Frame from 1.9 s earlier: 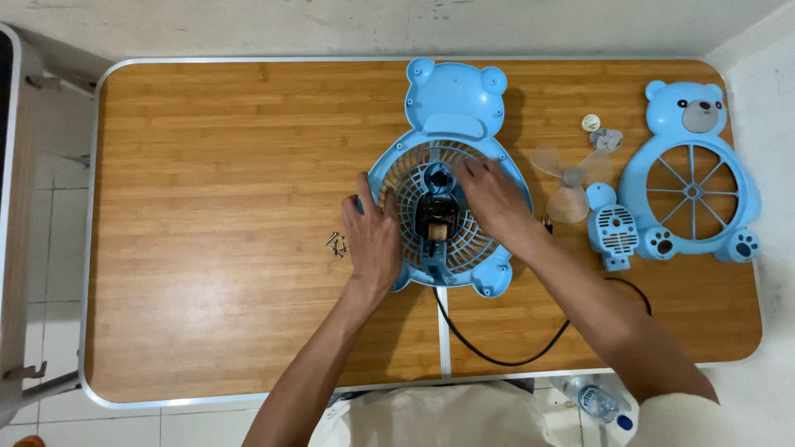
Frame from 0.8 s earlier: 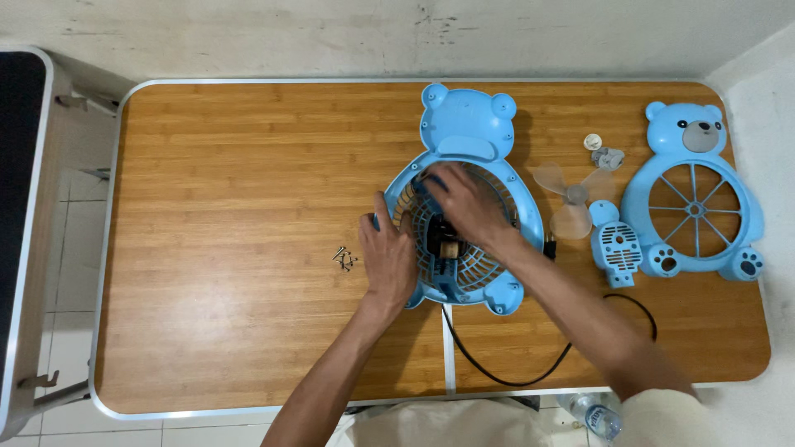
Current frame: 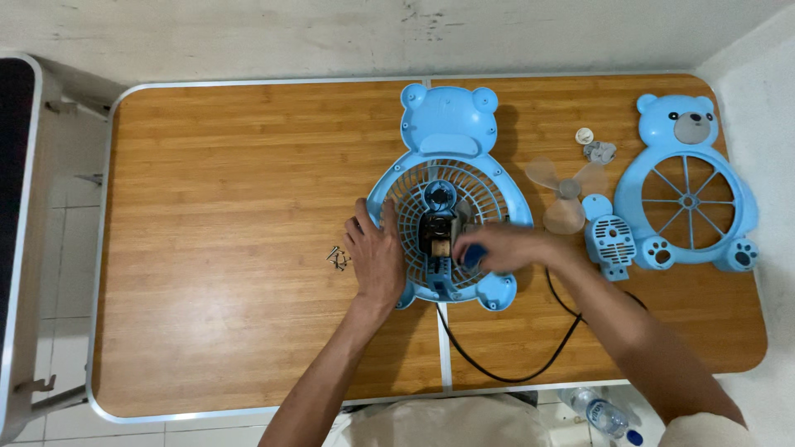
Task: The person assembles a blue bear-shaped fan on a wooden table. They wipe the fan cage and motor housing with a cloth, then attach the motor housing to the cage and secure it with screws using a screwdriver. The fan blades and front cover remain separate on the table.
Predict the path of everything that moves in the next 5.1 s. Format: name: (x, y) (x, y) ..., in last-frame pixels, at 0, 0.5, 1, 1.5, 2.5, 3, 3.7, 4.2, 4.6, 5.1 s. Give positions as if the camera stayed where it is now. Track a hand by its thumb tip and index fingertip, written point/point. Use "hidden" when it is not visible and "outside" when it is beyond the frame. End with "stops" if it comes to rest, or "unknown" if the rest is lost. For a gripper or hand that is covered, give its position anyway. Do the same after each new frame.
grey and blue wiping cloth: (470, 248) (456, 128) (442, 127) (442, 112) (428, 122) (415, 124) (463, 118) (439, 115) (417, 134) (460, 130)
left hand: (382, 232)/(386, 198) (417, 197)/(388, 156) (405, 194)/(405, 168) (402, 196)/(403, 150) (424, 172)/(396, 129) (401, 154)/(397, 122) (400, 155)/(399, 120) (401, 150)/(402, 113) (402, 150)/(404, 117) (453, 132)/(445, 95)
right hand: (488, 270)/(461, 259) (458, 126)/(471, 106) (437, 126)/(437, 110) (442, 121)/(448, 98) (422, 133)/(435, 104) (408, 136)/(414, 115) (465, 128)/(468, 112) (434, 121)/(437, 107) (411, 137)/(414, 118) (507, 132)/(506, 145)

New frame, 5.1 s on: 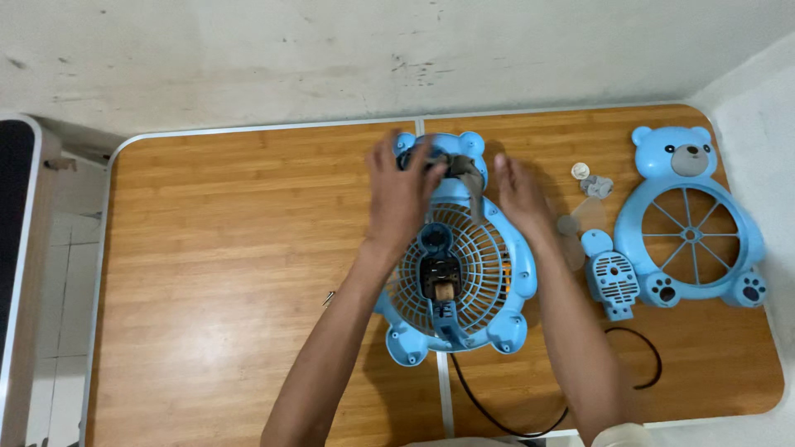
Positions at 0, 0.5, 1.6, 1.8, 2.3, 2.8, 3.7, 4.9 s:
blue bear-shaped rear fan cage with motor: (447, 253) (443, 269) (438, 244) (441, 246) (441, 250) (435, 247) (441, 246) (447, 235)
grey and blue wiping cloth: (447, 168) (458, 187) (434, 173) (444, 160) (473, 176) (470, 137) (404, 149) (395, 248)
left hand: (441, 169)/(431, 135) (456, 179)/(456, 164) (435, 181)/(431, 155) (443, 201)/(465, 176) (480, 184)/(483, 156) (469, 148)/(465, 117) (399, 188)/(418, 167) (369, 271)/(394, 243)
right hand: (497, 164)/(498, 175) (465, 194)/(463, 193) (476, 176)/(472, 168) (478, 174)/(473, 162) (482, 184)/(479, 189) (473, 182)/(472, 183) (480, 179)/(481, 166) (493, 169)/(497, 157)

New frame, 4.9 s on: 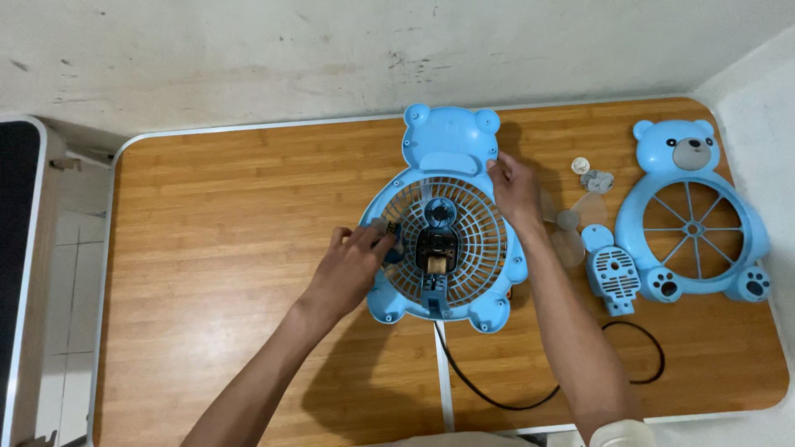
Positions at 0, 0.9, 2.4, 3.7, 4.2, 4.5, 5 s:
blue bear-shaped rear fan cage with motor: (443, 228) (446, 216) (441, 216) (437, 218) (444, 212) stops
grey and blue wiping cloth: (390, 241) (388, 194) (384, 261) (386, 271) (391, 259) (394, 265) (404, 262)
left hand: (364, 264)/(389, 236) (397, 274)/(353, 230) (381, 278)/(342, 230) (364, 283)/(356, 235) (382, 291)/(367, 252) (399, 310)/(364, 257) (397, 311)/(371, 257)
right hand: (489, 163)/(493, 150) (391, 198)/(397, 180) (384, 273)/(382, 259) (393, 289)/(389, 271) (395, 273)/(396, 266) (395, 284)/(394, 278) (410, 274)/(403, 271)

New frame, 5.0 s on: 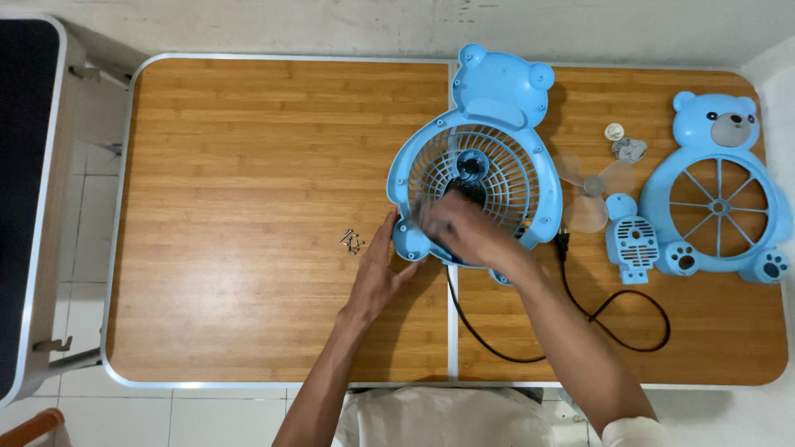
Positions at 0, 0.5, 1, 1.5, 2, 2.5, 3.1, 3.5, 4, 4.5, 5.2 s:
grey and blue wiping cloth: (429, 217) (432, 193) (434, 157) (423, 142) (408, 183) (413, 196) (438, 227) (432, 226) (413, 170) (427, 201) (457, 228)
left hand: (418, 267)/(396, 209) (420, 266)/(401, 212) (420, 265)/(402, 213) (419, 259)/(407, 214) (420, 266)/(408, 215) (422, 268)/(404, 217) (455, 263)/(454, 218) (425, 263)/(447, 230) (401, 190)/(405, 157) (421, 207)/(425, 195) (448, 242)/(467, 224)
right hand: (434, 230)/(426, 227) (438, 192)/(436, 178) (431, 168)/(432, 151) (422, 164)/(422, 139) (406, 195)/(398, 170) (416, 216)/(411, 201) (467, 250)/(457, 213) (553, 218)/(588, 195) (530, 216)/(534, 199) (531, 217)/(534, 200) (539, 210)/(538, 195)

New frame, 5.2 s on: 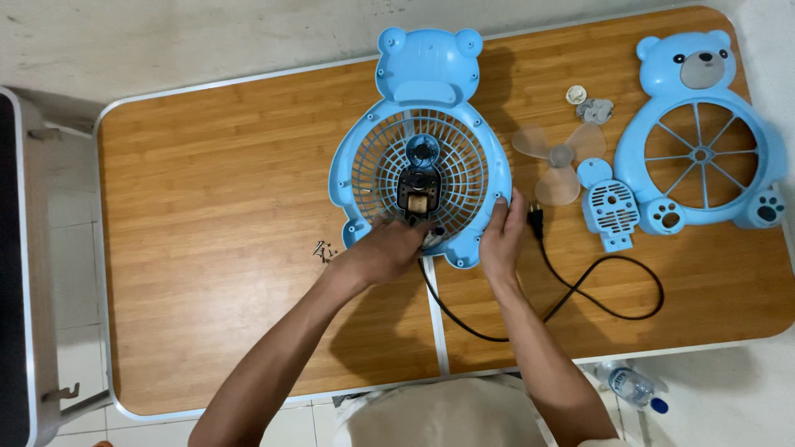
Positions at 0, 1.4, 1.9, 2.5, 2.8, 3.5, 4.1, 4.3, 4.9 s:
blue bear-shaped rear fan cage with motor: (421, 159) (420, 155) (414, 154) (415, 156) (410, 159) (408, 163) stops
grey and blue wiping cloth: (420, 231) (436, 233) (449, 242) (465, 227) (456, 208) (460, 152) (438, 130) (442, 142) (456, 181)
left hand: (412, 247)/(431, 225) (428, 266)/(458, 240) (456, 294)/(469, 240) (465, 251)/(461, 220) (445, 227)/(452, 201) (462, 163)/(444, 120) (440, 159)/(440, 127) (454, 156)/(448, 128) (458, 195)/(453, 164)
right hand: (502, 200)/(501, 184) (505, 194)/(499, 181) (509, 186)/(492, 175) (509, 186)/(498, 171) (504, 188)/(494, 171) (501, 192)/(492, 176) (497, 195)/(491, 178) (496, 193)/(487, 177) (497, 187)/(532, 156)

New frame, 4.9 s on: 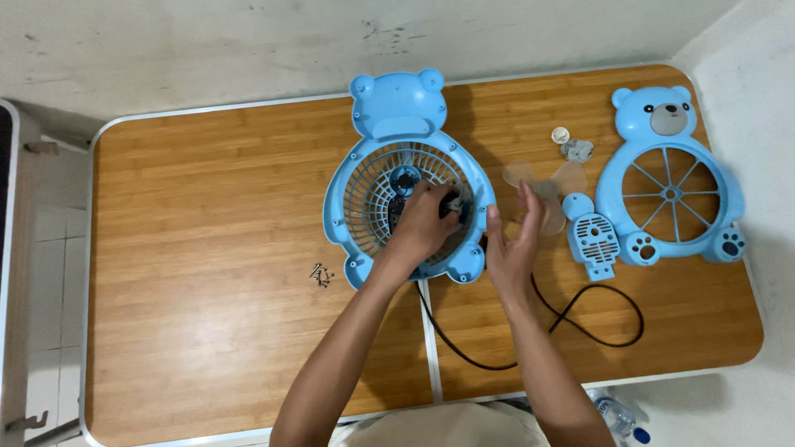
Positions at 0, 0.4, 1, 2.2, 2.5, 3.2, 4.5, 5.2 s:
grey and blue wiping cloth: (453, 205) (446, 213) (425, 183) (394, 200) (408, 194) (445, 215) (463, 209) (463, 191)
left hand: (455, 218)/(451, 190) (423, 192)/(433, 170) (349, 225)/(353, 188) (358, 221)/(357, 189) (361, 224)/(357, 188) (421, 297)/(403, 266) (422, 295)/(403, 276) (425, 295)/(401, 283)
right hand: (493, 211)/(522, 184) (440, 212)/(439, 173) (436, 203)/(419, 182) (382, 220)/(372, 207) (401, 248)/(401, 249) (432, 262)/(448, 256) (482, 228)/(472, 206) (474, 197)/(470, 180)

